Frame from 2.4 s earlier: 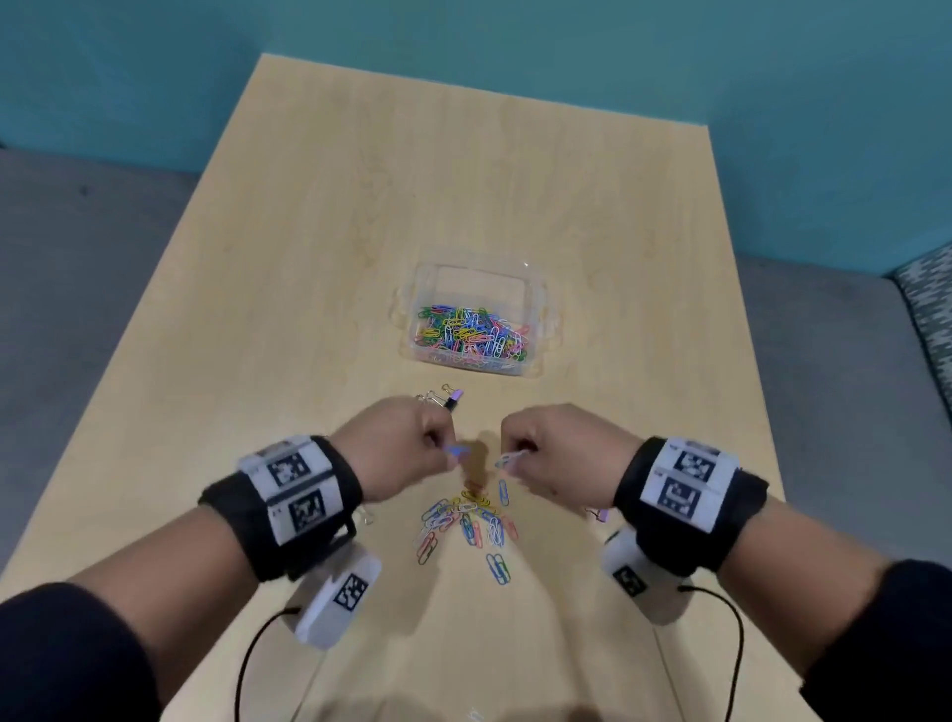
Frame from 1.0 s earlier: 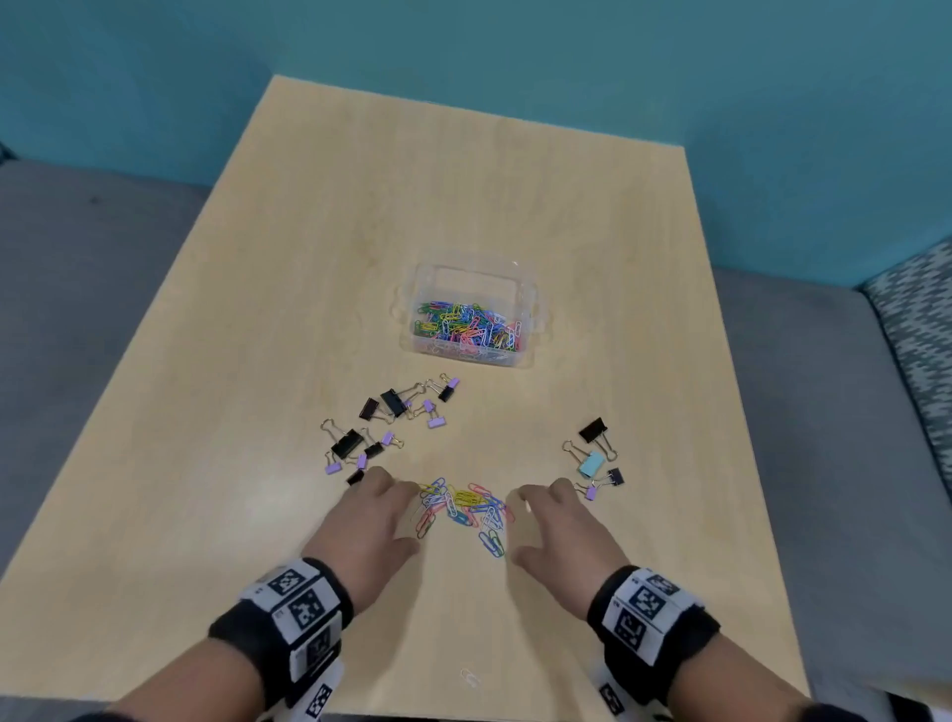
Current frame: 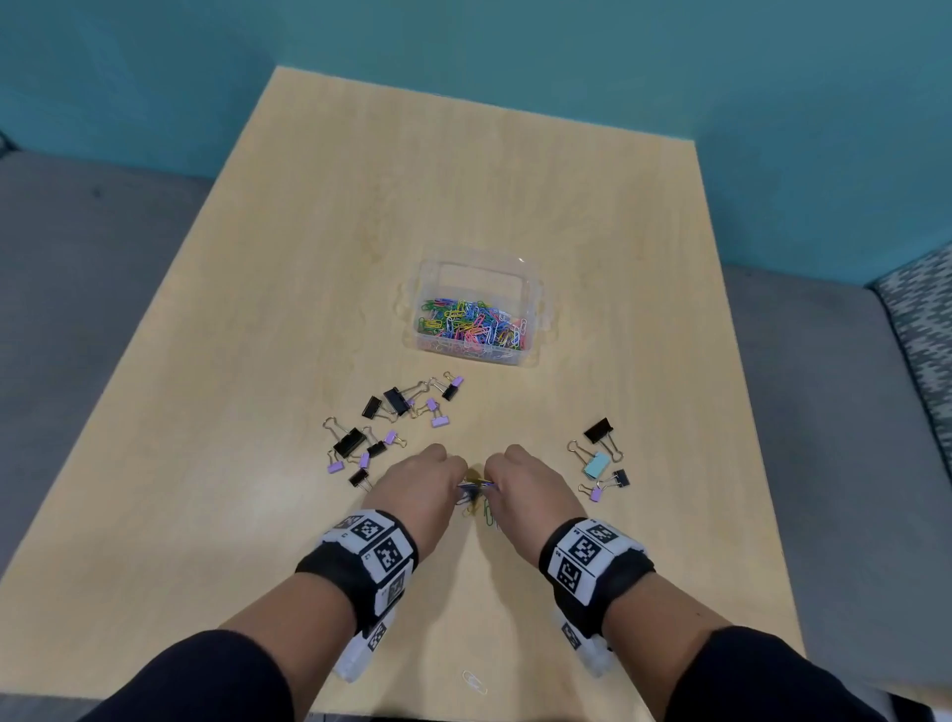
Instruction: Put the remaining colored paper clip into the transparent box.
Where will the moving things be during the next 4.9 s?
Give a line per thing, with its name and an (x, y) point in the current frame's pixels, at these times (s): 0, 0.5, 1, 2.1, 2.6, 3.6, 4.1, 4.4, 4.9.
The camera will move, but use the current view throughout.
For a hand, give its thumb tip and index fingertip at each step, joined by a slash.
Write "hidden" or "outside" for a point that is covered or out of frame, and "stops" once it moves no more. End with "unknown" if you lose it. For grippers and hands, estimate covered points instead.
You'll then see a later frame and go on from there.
bunch of colored paper clips: (473, 490) (467, 497) (467, 497) (466, 498) (462, 498) (462, 498) (462, 498) (467, 497) (461, 510)
left hand: (454, 484)/(447, 487) (450, 408)/(430, 412) (460, 289)/(454, 276) (432, 503)/(447, 496) (420, 498)/(426, 500) (442, 365)/(448, 360) (437, 343)/(447, 340) (425, 485)/(445, 480) (437, 540)/(436, 491)
right hand: (491, 482)/(495, 485) (508, 419)/(514, 424) (514, 291)/(513, 279) (502, 513)/(479, 500) (518, 502)/(509, 506) (531, 370)/(522, 363) (525, 356)/(520, 346) (508, 494)/(482, 473) (502, 550)/(499, 512)

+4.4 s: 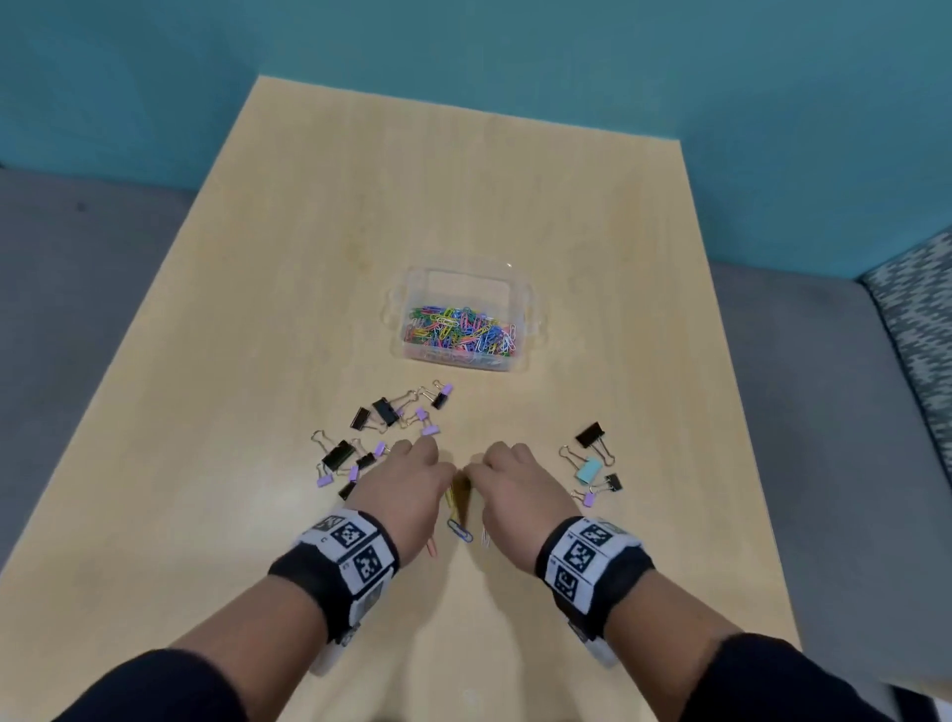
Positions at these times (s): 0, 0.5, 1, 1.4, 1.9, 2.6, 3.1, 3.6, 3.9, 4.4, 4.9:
left hand: (416, 496)/(436, 491) (429, 552)/(427, 502) (433, 506)/(438, 508) (422, 503)/(436, 501) (408, 468)/(425, 460) (419, 380)/(436, 377) (401, 337)/(411, 329) (438, 532)/(441, 506) (420, 516)/(432, 519) (424, 521)/(442, 510) (421, 616)/(413, 620)
right hand: (500, 503)/(473, 482) (496, 561)/(491, 521) (483, 512)/(467, 509) (495, 518)/(470, 493) (511, 475)/(481, 458) (505, 406)/(491, 392) (528, 345)/(518, 335) (465, 519)/(460, 491) (469, 509)/(452, 510) (471, 508)/(461, 505) (499, 509)/(480, 499)

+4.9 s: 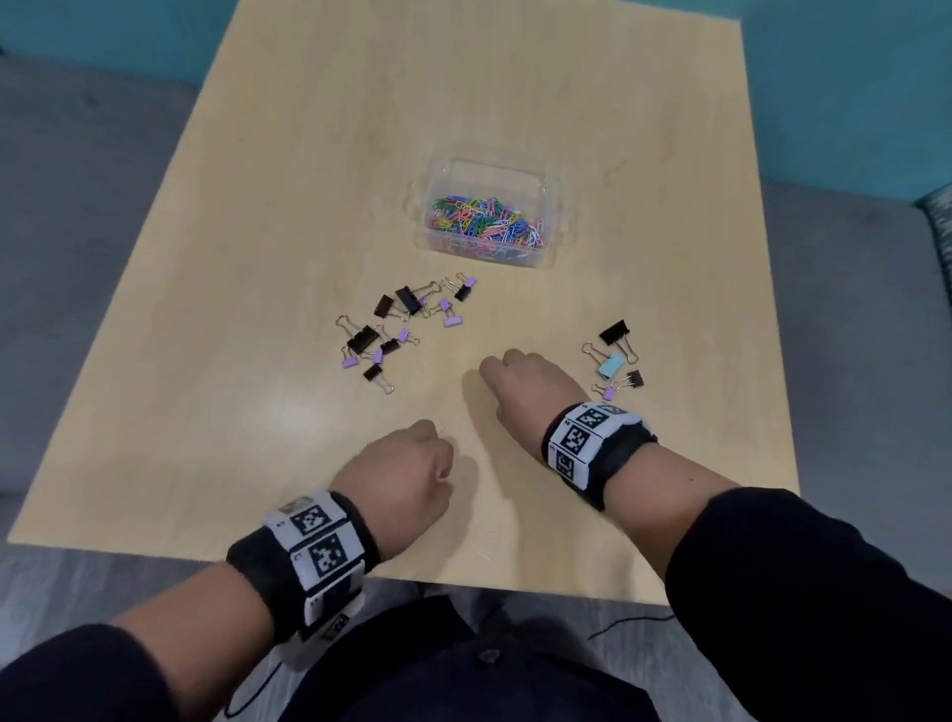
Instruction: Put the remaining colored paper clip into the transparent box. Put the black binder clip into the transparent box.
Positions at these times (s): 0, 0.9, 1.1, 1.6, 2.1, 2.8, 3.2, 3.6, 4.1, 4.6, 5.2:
large black binder clip: (614, 332) (614, 332) (614, 332) (614, 332) (614, 332) (614, 332) (614, 332) (614, 332) (647, 337) (682, 342) hidden
bunch of colored paper clips: hidden (525, 378) (529, 265) hidden hidden hidden hidden hidden hidden hidden hidden
left hand: (443, 481)/(436, 483) (440, 411)/(450, 411) (434, 257)/(447, 247) (442, 383)/(427, 379) (434, 406)/(433, 411) (438, 198)/(434, 190) (335, 296)/(329, 295) (359, 320)/(351, 304) (367, 329)/(354, 316) (345, 327)/(355, 323) (406, 357)/(398, 344)
right hand: (519, 396)/(501, 386) (537, 385)/(538, 374) (537, 286)/(537, 271) (509, 373)/(520, 371) (543, 397)/(502, 384) (524, 371)/(508, 364) (547, 209)/(545, 197) (636, 313)/(633, 305) (625, 330)/(618, 320) (673, 340)/(674, 334) (603, 361)/(625, 353)

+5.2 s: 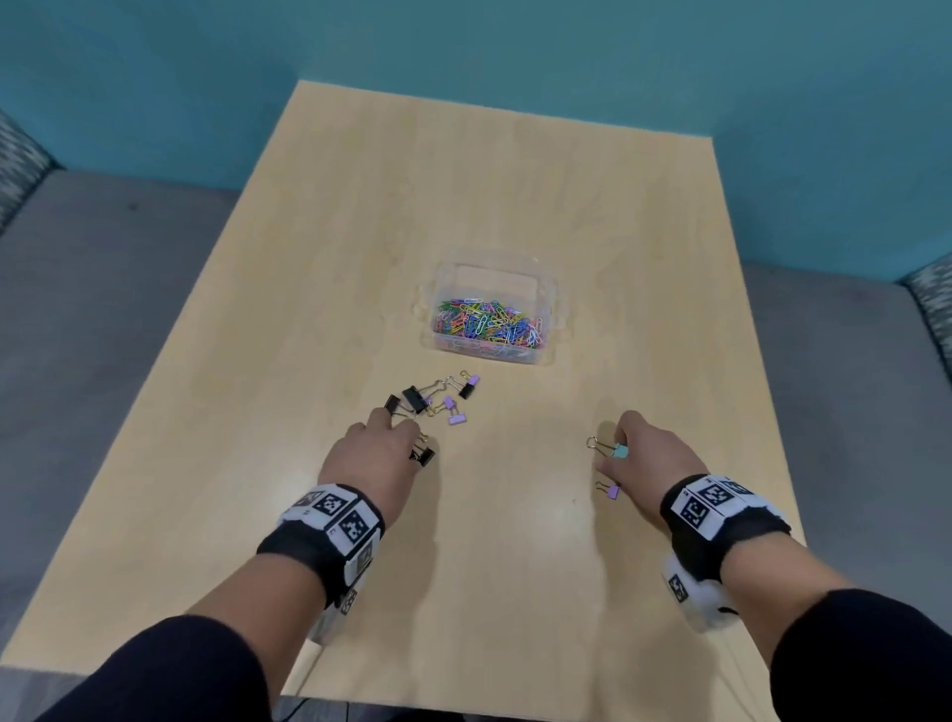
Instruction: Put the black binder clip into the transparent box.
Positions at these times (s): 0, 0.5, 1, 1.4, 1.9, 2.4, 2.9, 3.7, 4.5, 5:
light blue binder clip: (619, 451) (614, 450) (610, 427) (562, 312) (480, 283) stops
small black binder clip: (638, 476) (638, 476) (638, 476) (638, 476) (638, 476) hidden hidden (642, 483) (583, 500) (556, 366)
small purple binder clip: (613, 491) (613, 491) (613, 491) (613, 491) (613, 491) (613, 491) (613, 491) (613, 491) (573, 407) (549, 357)
large black binder clip: (389, 432) (399, 426) hidden hidden hidden hidden (482, 270) stops
left hand: (411, 458)/(404, 444) (399, 440)/(404, 417) (335, 446)/(324, 451) (344, 455)/(352, 450) (351, 416)/(347, 422) (478, 256)/(477, 253) (411, 310)/(412, 304) (395, 461)/(389, 463) (408, 470)/(398, 468) (406, 316)/(408, 315)
right hand: (605, 459)/(627, 451) (604, 460)/(623, 448) (600, 434)/(610, 437) (556, 296)/(571, 299) (524, 253)/(528, 252) (638, 469)/(622, 440) (645, 481)/(636, 473) (643, 493)/(630, 485) (569, 484)/(567, 481) (539, 338)/(540, 339)

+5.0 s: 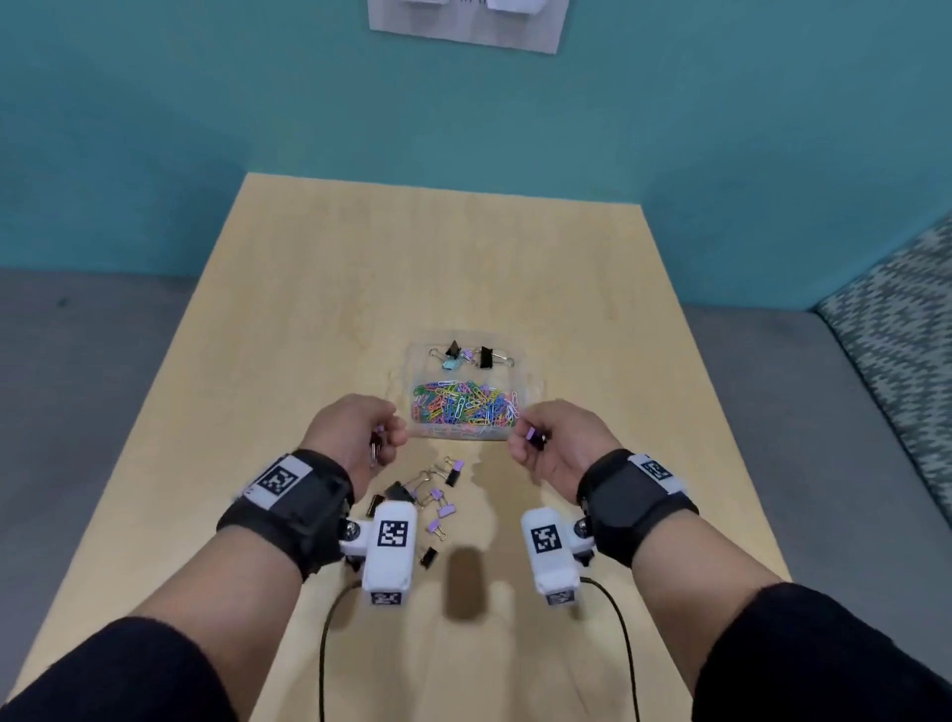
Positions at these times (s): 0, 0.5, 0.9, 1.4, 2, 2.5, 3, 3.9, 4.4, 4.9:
small black binder clip: (538, 441) (515, 400) (498, 371) (498, 371) (498, 371) (498, 371) (498, 371) hidden hidden hidden
small purple binder clip: (531, 433) (519, 390) (510, 360) stops
small black binder clip: (428, 557) (428, 557) (428, 557) (428, 557) (441, 525) (478, 508) hidden hidden hidden hidden
small purple binder clip: (433, 525) (433, 525) (433, 525) hidden hidden (447, 509) (430, 484) (430, 484) (430, 484) hidden
medium black binder clip: (373, 505) (373, 505) (372, 508) (370, 513) (368, 519) hidden hidden hidden (503, 371) (503, 371)
large black binder clip: (399, 493) (399, 493) (399, 493) (399, 493) (399, 493) (409, 496) (383, 445) (461, 353) stops
left hand: (387, 414)/(390, 412) (456, 315)/(455, 318) (402, 469)/(396, 451) (386, 522)/(388, 489) (355, 538)/(356, 531) (433, 498)/(392, 492) (409, 439)/(381, 448) (459, 332)/(451, 325) (428, 494)/(415, 482) (398, 514)/(404, 507)
right hand: (522, 420)/(524, 422) (498, 310)/(496, 320) (466, 483)/(462, 480) (414, 561)/(431, 538) (438, 533)/(440, 520) (459, 513)/(471, 522) (445, 521)/(439, 495) (494, 324)/(493, 325) (478, 465)/(472, 462) (455, 483)/(455, 473)

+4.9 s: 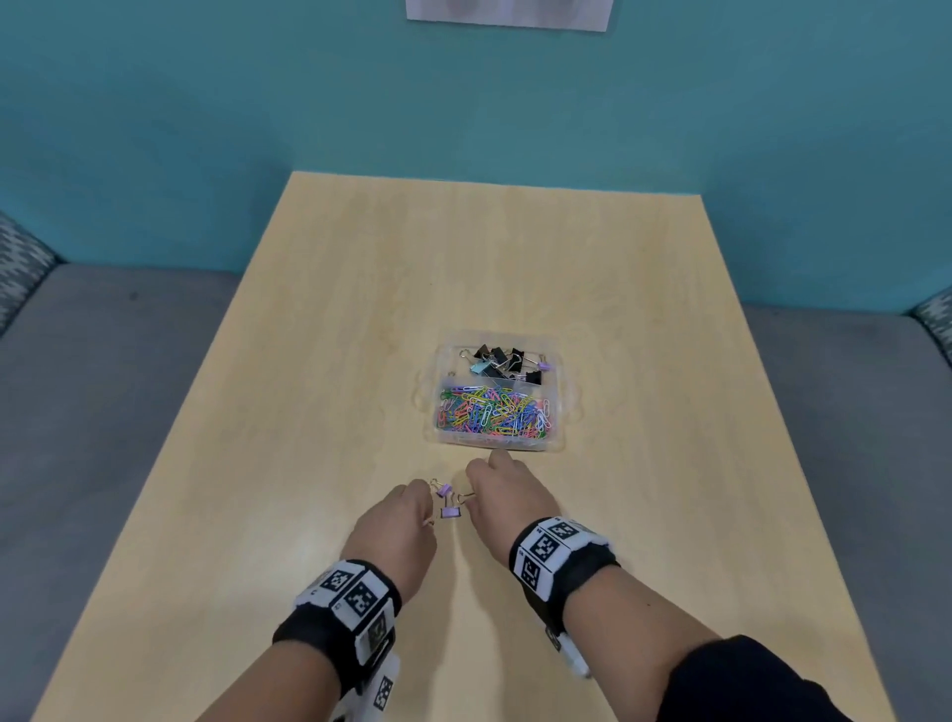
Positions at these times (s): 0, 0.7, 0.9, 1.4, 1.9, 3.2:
small purple binder clip: (445, 491) (483, 479) (485, 479) (485, 479) hidden hidden
small purple binder clip: (449, 512) (458, 500) (465, 490) (454, 457) hidden (480, 360)
left hand: (416, 524)/(421, 518) (463, 500)/(447, 491) (477, 490)/(452, 495) (450, 506)/(439, 497) (463, 357)/(469, 344) (457, 391)/(453, 390)
right hand: (476, 495)/(477, 485) (502, 504)/(490, 493) (514, 498)/(511, 489) (491, 487)/(478, 466) (505, 512)/(493, 495) (679, 453)/(667, 431)

